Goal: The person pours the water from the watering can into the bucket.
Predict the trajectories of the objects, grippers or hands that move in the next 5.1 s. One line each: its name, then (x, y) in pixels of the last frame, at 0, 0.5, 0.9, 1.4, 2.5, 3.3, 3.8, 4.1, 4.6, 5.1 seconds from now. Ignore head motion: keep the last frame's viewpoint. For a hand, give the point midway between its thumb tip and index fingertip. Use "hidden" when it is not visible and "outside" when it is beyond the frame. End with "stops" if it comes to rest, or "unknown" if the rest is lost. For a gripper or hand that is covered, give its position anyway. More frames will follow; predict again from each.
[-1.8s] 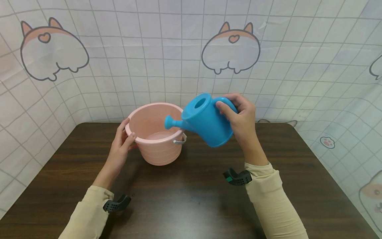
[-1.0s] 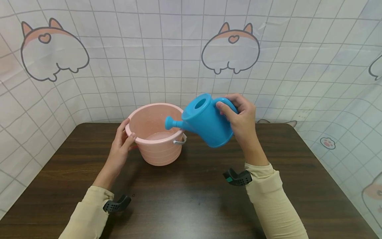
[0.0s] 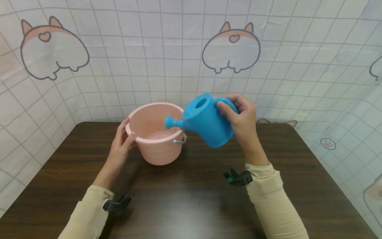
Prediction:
blue watering can: (209, 121) (208, 121) (209, 121) (209, 120) (207, 116) (206, 115) (206, 114) (206, 113) (205, 112) (203, 111)
right hand: (219, 103) (219, 103) (219, 103) (219, 101) (213, 97) (210, 95) (208, 93) (207, 92) (204, 92) (200, 92)

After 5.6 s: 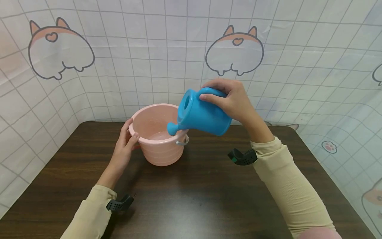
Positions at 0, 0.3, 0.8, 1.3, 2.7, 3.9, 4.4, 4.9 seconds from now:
right hand: (202, 94) (200, 94) (199, 94) (195, 95) (196, 92) (194, 89) (196, 85) (197, 84)

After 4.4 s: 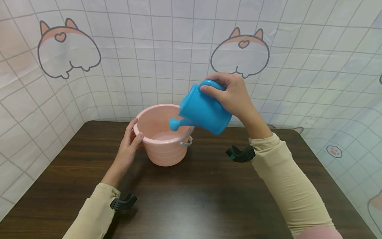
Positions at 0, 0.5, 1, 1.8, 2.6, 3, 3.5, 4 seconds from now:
blue watering can: (206, 110) (206, 109) (205, 109) (206, 111) (206, 115) (208, 118) (211, 122) (210, 123)
right hand: (203, 86) (204, 85) (202, 86) (204, 88) (210, 94) (217, 102) (222, 109) (225, 111)

